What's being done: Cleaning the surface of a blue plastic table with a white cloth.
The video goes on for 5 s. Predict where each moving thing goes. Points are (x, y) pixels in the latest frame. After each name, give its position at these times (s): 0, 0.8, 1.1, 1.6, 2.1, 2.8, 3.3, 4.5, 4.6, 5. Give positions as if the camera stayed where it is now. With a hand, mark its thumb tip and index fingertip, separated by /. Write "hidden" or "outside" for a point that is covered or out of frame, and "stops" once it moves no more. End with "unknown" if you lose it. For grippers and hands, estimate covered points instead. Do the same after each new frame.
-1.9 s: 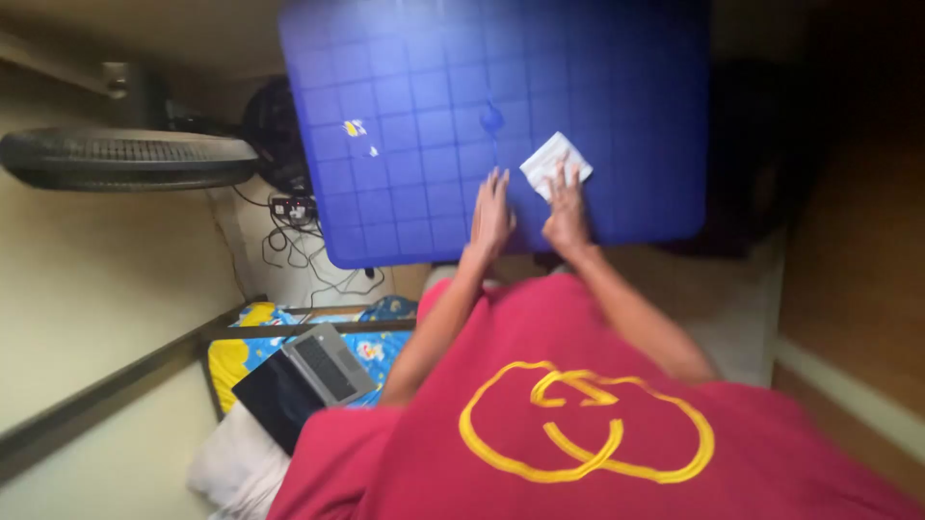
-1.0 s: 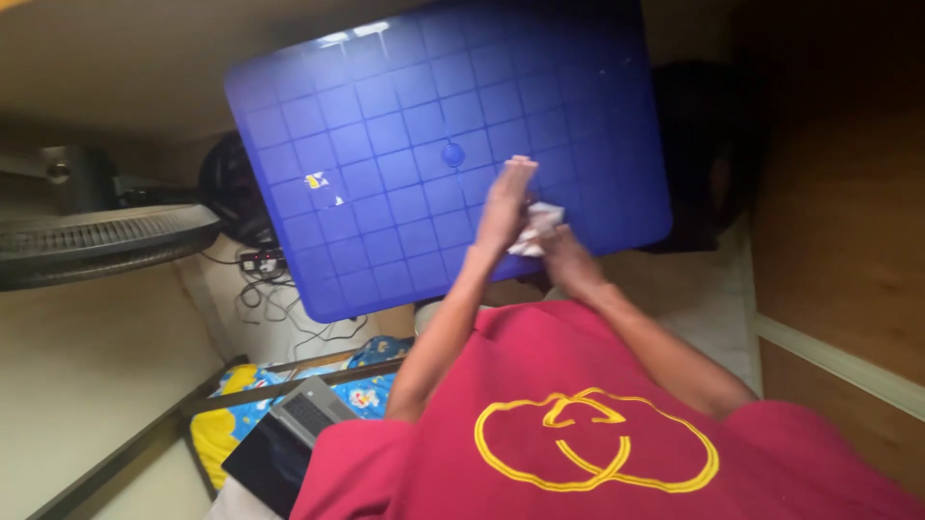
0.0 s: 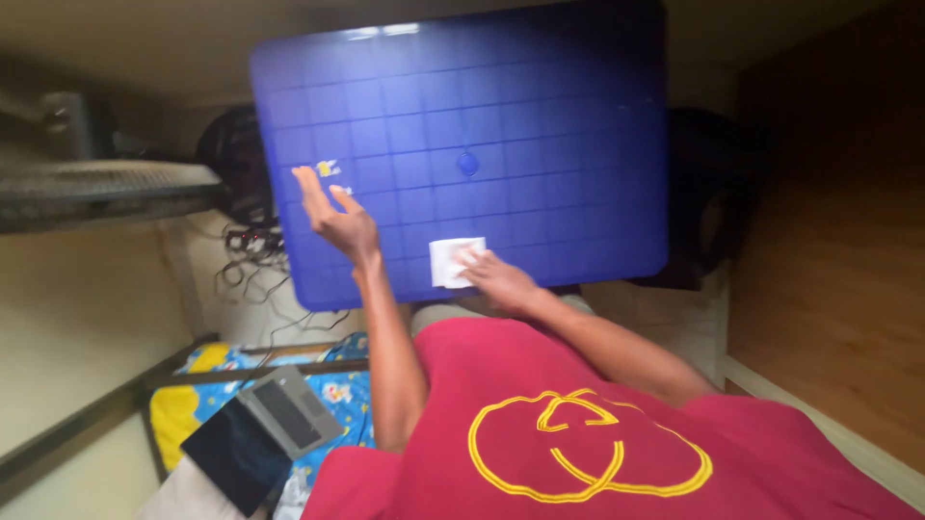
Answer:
white folded cloth: (458, 261) (402, 157) (423, 276) (616, 155) (422, 195) (561, 91) (395, 197) (375, 140) (395, 153) (396, 152)
left hand: (333, 189)/(305, 167) (423, 200)/(411, 160) (424, 162)/(397, 118) (614, 281)/(631, 259) (401, 161)/(395, 119) (442, 192)/(427, 168) (376, 192)/(363, 156) (374, 196)/(337, 191) stops
right hand: (493, 292)/(459, 274) (413, 182)/(408, 159) (455, 300)/(422, 286) (610, 184)/(607, 164) (423, 234)/(401, 213) (552, 133)/(552, 100) (407, 232)/(388, 193) (381, 166)/(364, 132) (400, 181)/(383, 150) (397, 177)/(384, 147)

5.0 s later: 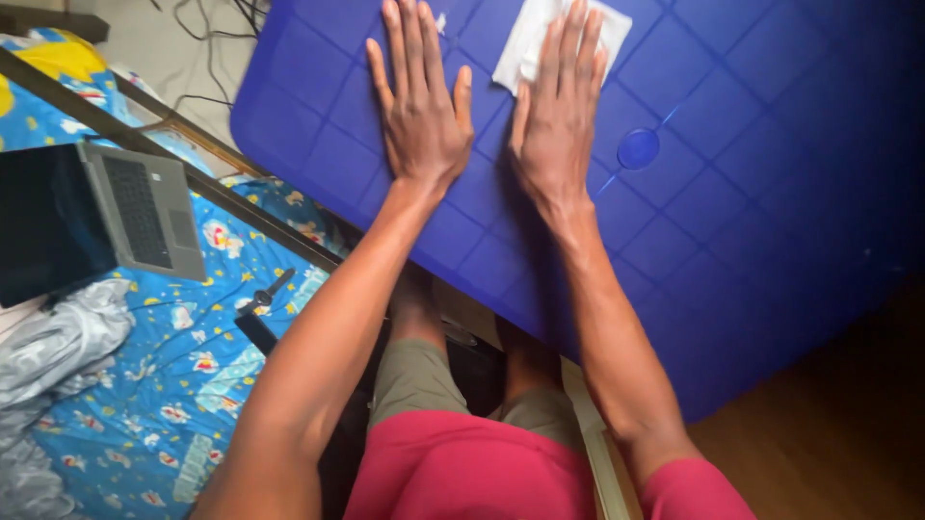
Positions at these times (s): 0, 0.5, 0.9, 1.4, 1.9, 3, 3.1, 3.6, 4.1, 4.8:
white folded cloth: (561, 46) (505, 68) (528, 61) (537, 131) (578, 33) outside outside outside (572, 117) (482, 60)
left hand: (466, 68)/(417, 7) (465, 79)/(427, 45) (451, 81)/(410, 29) (460, 83)/(422, 22) (459, 91)/(418, 28) (460, 97)/(418, 35) (460, 101)/(415, 38) (456, 109)/(412, 48) (455, 107)/(411, 43) (442, 101)/(401, 41)
right hand: (523, 83)/(555, 20) (514, 81)/(522, 61) (506, 106)/(518, 36) (517, 172)/(518, 110) (546, 84)/(565, 1) (650, 44)/outside outside outside (554, 180)/(552, 104) (473, 122)/(450, 53)

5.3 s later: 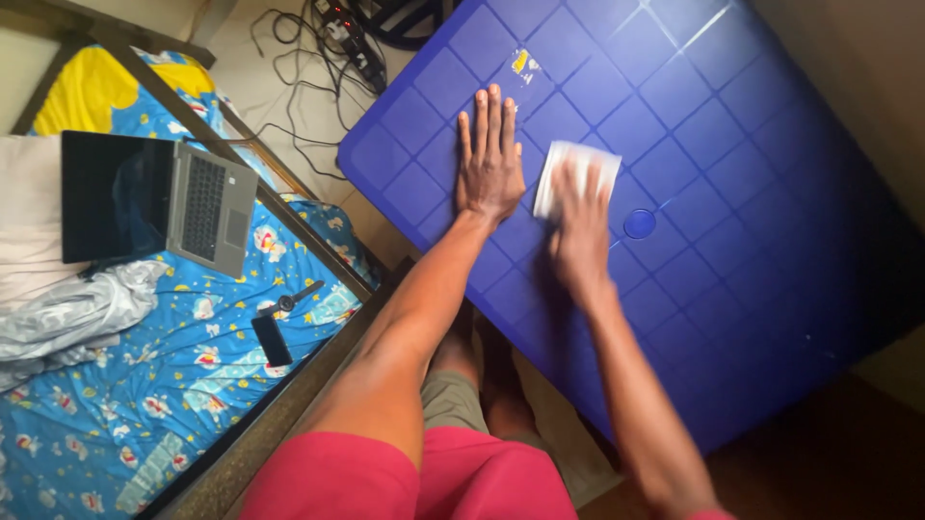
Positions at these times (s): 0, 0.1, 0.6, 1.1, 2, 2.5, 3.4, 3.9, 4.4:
white folded cloth: (577, 182) (581, 116) (544, 265) (386, 199) (559, 186) (562, 174) (506, 85) (473, 31) (733, 82)
left hand: (518, 146)/(505, 98) (518, 144)/(503, 97) (522, 145)/(507, 98) (511, 144)/(494, 98) (512, 153)/(495, 105) (525, 154)/(503, 107) (536, 151)/(516, 100) (538, 165)/(517, 118) (562, 161)/(546, 109)
right hand: (567, 232)/(558, 168) (565, 171)/(561, 101) (540, 314)/(527, 257) (396, 234)/(360, 198) (547, 227)/(543, 178) (541, 218)/(545, 165) unknown

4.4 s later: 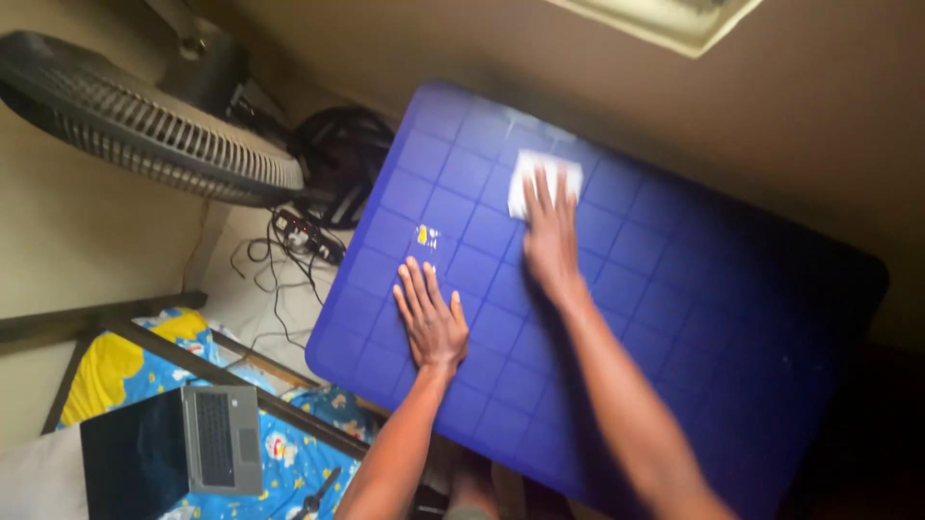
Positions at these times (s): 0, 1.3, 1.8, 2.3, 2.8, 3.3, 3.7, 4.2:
white folded cloth: (545, 186) (536, 312) (566, 381) (502, 353) (608, 450) (765, 502) (821, 376) (754, 497)
left hand: (457, 294)/(423, 266) (465, 286)/(436, 257) (460, 287)/(429, 257) (461, 286)/(431, 255) (578, 358)/(582, 317) (712, 409)/(728, 369) (706, 403)/(724, 364) (722, 404)/(739, 366)
right hand: (537, 231)/(524, 180) (528, 350)/(519, 307) (546, 403)/(551, 376) (494, 385)/(487, 343) (585, 468)/(597, 433) (721, 494)/(772, 481) (776, 388)/(818, 358) (728, 509)/(744, 475)

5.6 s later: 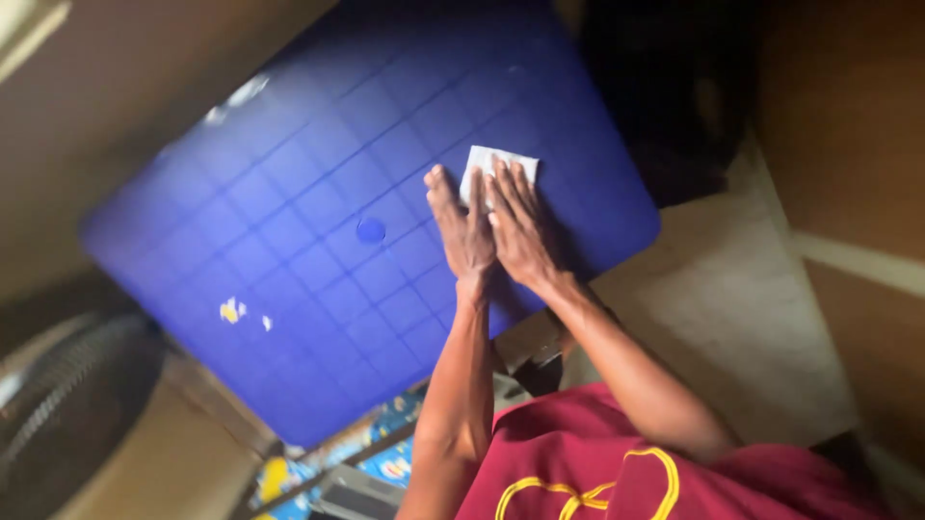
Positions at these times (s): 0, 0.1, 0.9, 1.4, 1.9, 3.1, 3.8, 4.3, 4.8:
white folded cloth: (499, 178) (507, 174) (492, 150) (488, 144) (486, 134) (486, 157) (458, 298) (484, 261) (352, 320)
left hand: (487, 202)/(477, 167) (491, 201)/(481, 166) (497, 170)/(455, 137) (506, 156)/(449, 120) (505, 148)/(449, 117) (477, 186)/(456, 140) (430, 335)/(420, 298) (359, 417)/(354, 399) (377, 408)/(370, 386)
right hand: (497, 212)/(493, 172) (495, 210)/(501, 167) (693, 118)/(688, 109) (677, 110)/(673, 104) (690, 127)/(689, 119) (730, 111)/(736, 103) (462, 331)/(446, 299) (482, 293)/(462, 266) (381, 345)/(343, 328)

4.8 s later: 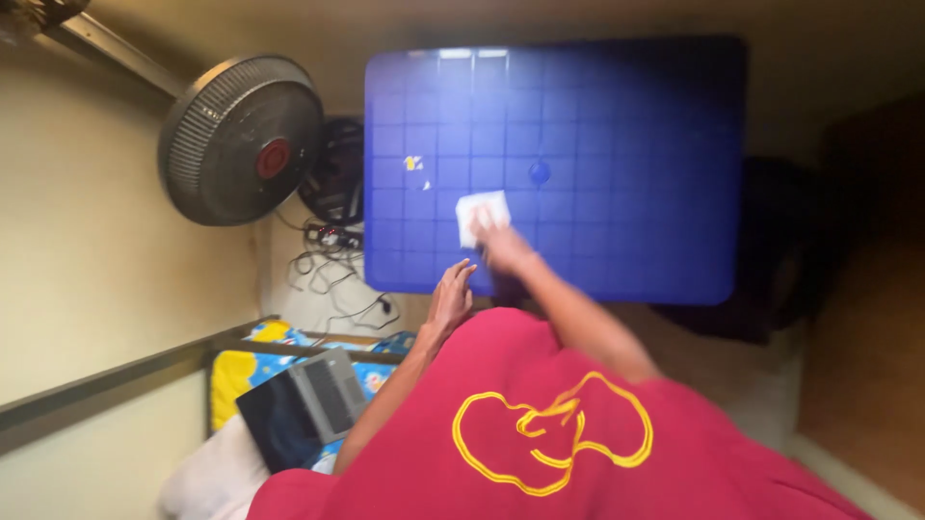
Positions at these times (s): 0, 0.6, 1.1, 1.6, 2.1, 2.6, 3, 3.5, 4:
white folded cloth: (483, 218) (629, 216) (553, 256) (689, 201) (643, 218) (709, 201) (686, 210) (717, 214) (678, 132)
left hand: (464, 287)/(473, 266) (531, 277)/(531, 257) (554, 271)/(539, 252) (614, 307)/(603, 286) (692, 335)/(699, 316) (629, 300)/(620, 309) (658, 318)/(662, 295) (648, 321)/(640, 293) (645, 328)/(629, 311)
right hand: (489, 250)/(473, 220) (631, 239)/(612, 219) (582, 284)/(551, 255) (701, 228)/(676, 217) (651, 250)/(631, 226) (705, 233)/(696, 205) (683, 246)/(673, 210) (714, 240)/(708, 211) (677, 170)/(669, 137)

